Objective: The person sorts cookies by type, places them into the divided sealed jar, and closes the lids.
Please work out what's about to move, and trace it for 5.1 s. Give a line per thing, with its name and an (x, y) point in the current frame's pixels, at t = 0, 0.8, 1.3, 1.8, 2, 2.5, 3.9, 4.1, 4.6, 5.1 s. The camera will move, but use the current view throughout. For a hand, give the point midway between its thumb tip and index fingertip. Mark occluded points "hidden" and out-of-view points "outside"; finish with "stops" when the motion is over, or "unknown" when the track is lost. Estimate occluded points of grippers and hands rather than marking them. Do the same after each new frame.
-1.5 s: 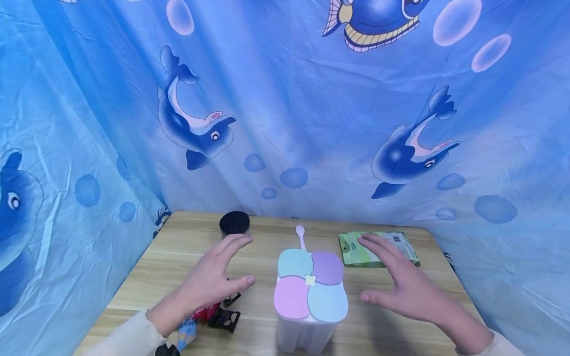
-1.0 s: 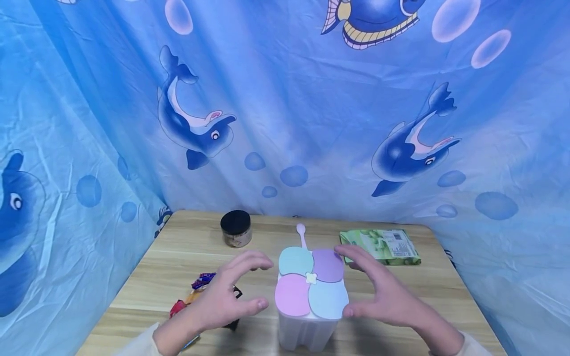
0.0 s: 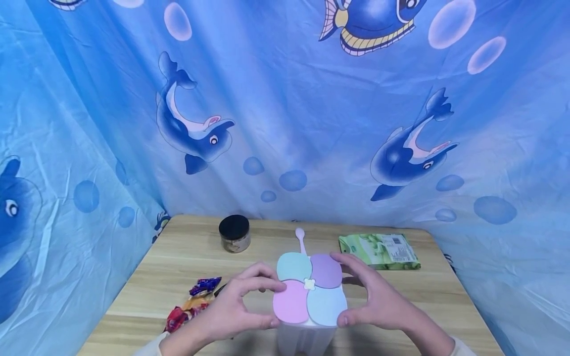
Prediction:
left hand: (277, 306) (275, 303) (277, 303) (270, 304) (270, 302) (277, 279) (286, 271) (286, 270) (285, 270) (256, 264)
right hand: (330, 284) (327, 283) (327, 283) (325, 283) (325, 282) (326, 281) (313, 292) (311, 297) stops

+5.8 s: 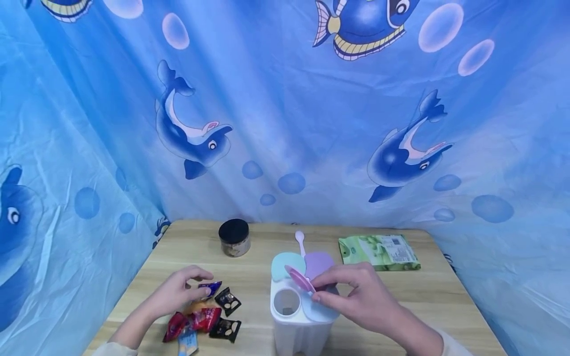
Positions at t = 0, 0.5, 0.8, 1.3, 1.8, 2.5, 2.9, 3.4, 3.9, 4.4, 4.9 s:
dark blue cookie packet: (208, 290) (207, 290) (207, 289) (206, 289) (206, 286) (231, 268) (257, 273) (275, 284) (282, 289) stops
left hand: (206, 286) (197, 299) (198, 297) (196, 295) (196, 291) (218, 271) (239, 273) (261, 282) (275, 285) (279, 291) (283, 301)

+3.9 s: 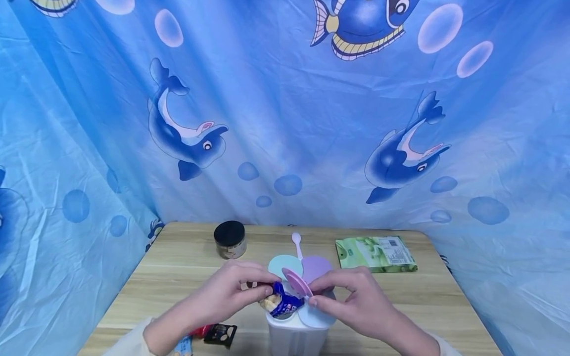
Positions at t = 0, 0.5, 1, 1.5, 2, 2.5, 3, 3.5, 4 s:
left hand: (272, 291) (276, 296) (281, 308) (282, 311) (281, 309) (236, 297) (201, 314) (200, 331) (199, 330)

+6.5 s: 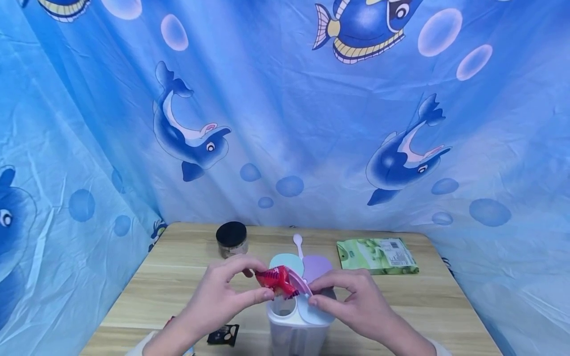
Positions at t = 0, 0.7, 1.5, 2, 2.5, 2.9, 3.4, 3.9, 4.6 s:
red cookie packet: (277, 282) (281, 299) (287, 306) stops
left hand: (267, 284) (279, 303) (280, 317) (266, 304) (202, 296) (170, 318) (169, 335) (171, 333) (171, 323)

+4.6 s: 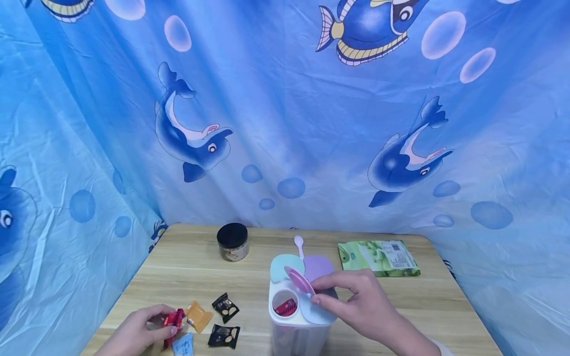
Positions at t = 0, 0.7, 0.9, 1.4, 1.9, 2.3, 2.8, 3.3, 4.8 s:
red cookie packet: (174, 322) (213, 285) (230, 283) (270, 287) (282, 294) (286, 300) (287, 301) (286, 301) (282, 308)
left hand: (171, 325) (206, 281) (222, 276) (254, 280) (271, 282) (278, 293) (281, 302) (285, 311) (282, 284)

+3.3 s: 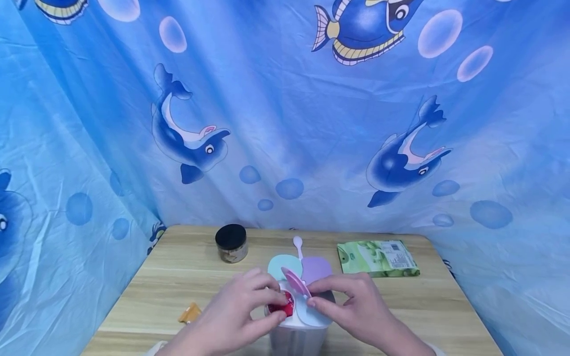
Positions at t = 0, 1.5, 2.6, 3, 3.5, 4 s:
left hand: (281, 313) (279, 286) (265, 280) (269, 280) (270, 281) (251, 307)
right hand: (303, 300) (305, 310) (321, 285) (322, 285) (321, 284) (331, 264)

